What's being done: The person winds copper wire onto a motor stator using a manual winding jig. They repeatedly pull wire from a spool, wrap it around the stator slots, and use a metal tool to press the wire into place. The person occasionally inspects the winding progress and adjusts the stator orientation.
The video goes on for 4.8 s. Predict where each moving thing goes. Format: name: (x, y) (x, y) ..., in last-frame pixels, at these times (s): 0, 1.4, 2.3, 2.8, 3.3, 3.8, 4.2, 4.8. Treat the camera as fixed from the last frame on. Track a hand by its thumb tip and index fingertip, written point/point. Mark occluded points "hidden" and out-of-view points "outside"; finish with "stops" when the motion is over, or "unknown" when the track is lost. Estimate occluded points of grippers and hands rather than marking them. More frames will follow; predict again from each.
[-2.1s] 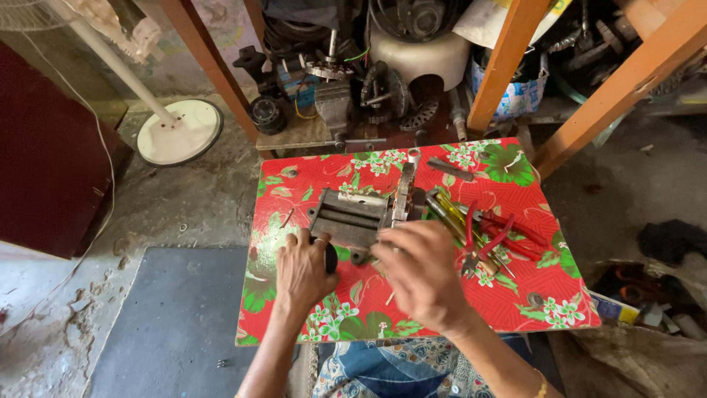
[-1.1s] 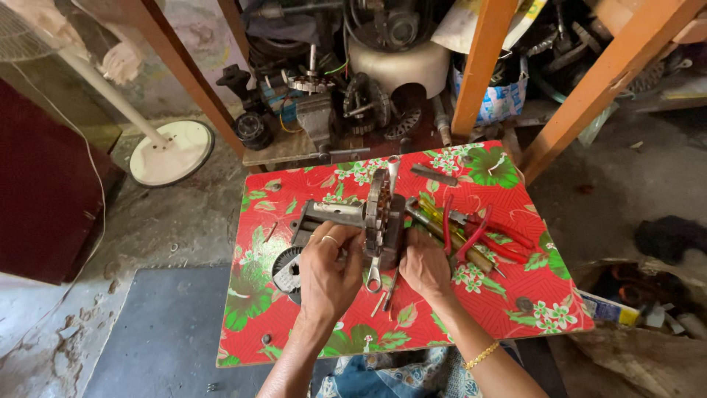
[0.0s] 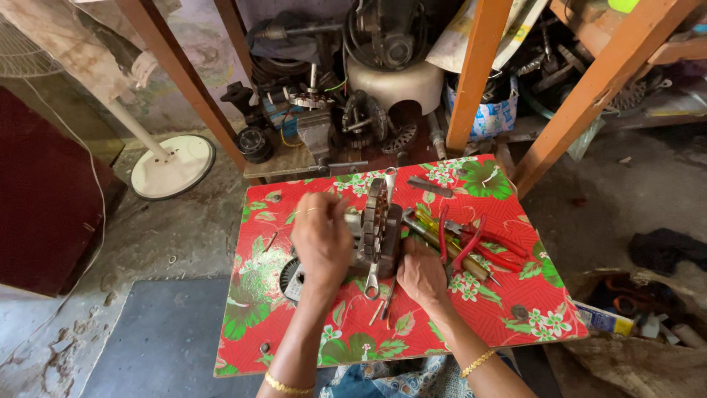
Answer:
left hand: (341, 200)/(335, 206) (368, 238)/(376, 230) (342, 238)/(348, 206) (349, 242)/(356, 236) (349, 200)/(351, 199) (304, 219)/(303, 196) (343, 240)/(346, 234) (313, 188)/(312, 189)

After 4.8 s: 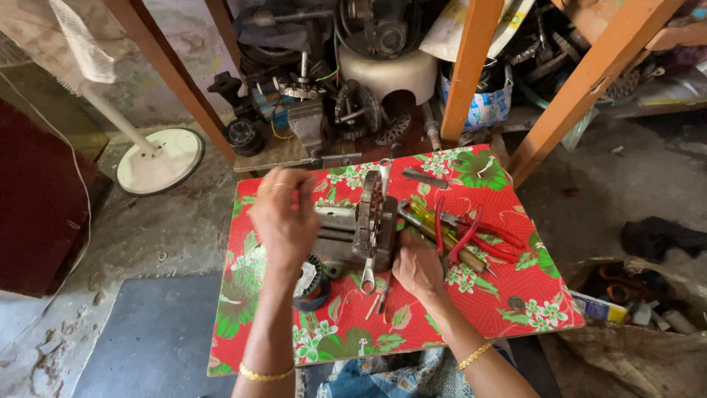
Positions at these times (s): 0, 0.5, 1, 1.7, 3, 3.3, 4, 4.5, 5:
left hand: (306, 181)/(305, 181) (337, 229)/(348, 200) (360, 230)/(356, 227) (347, 191)/(349, 191) (344, 202)/(352, 198) (283, 203)/(283, 207) (344, 241)/(350, 229) (368, 229)/(373, 221) (282, 204)/(277, 196)

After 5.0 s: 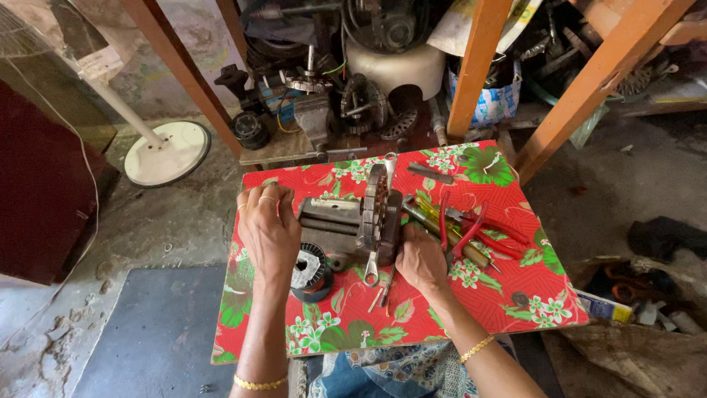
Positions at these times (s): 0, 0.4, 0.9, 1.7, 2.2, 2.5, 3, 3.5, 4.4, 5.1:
thin copper wire: hidden hidden hidden hidden (199, 343) (189, 330) (174, 310) (165, 330) hidden hidden
left hand: (287, 194)/(283, 187) (347, 221)/(357, 201) (357, 239)/(366, 231) (323, 215)/(332, 186) (347, 233)/(356, 222) (366, 225)/(375, 219) (315, 206)/(316, 175) (345, 224)/(346, 220) (336, 206)/(346, 188) (362, 226)/(369, 220)

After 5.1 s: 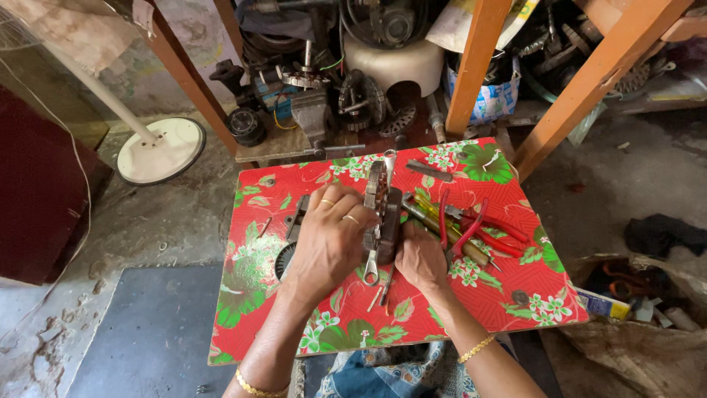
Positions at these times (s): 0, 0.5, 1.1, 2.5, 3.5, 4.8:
left hand: (363, 225)/(371, 218) (301, 198)/(303, 189) (343, 229)/(355, 220) (310, 201)/(311, 183) (335, 188)/(338, 185) (340, 228)/(347, 222)

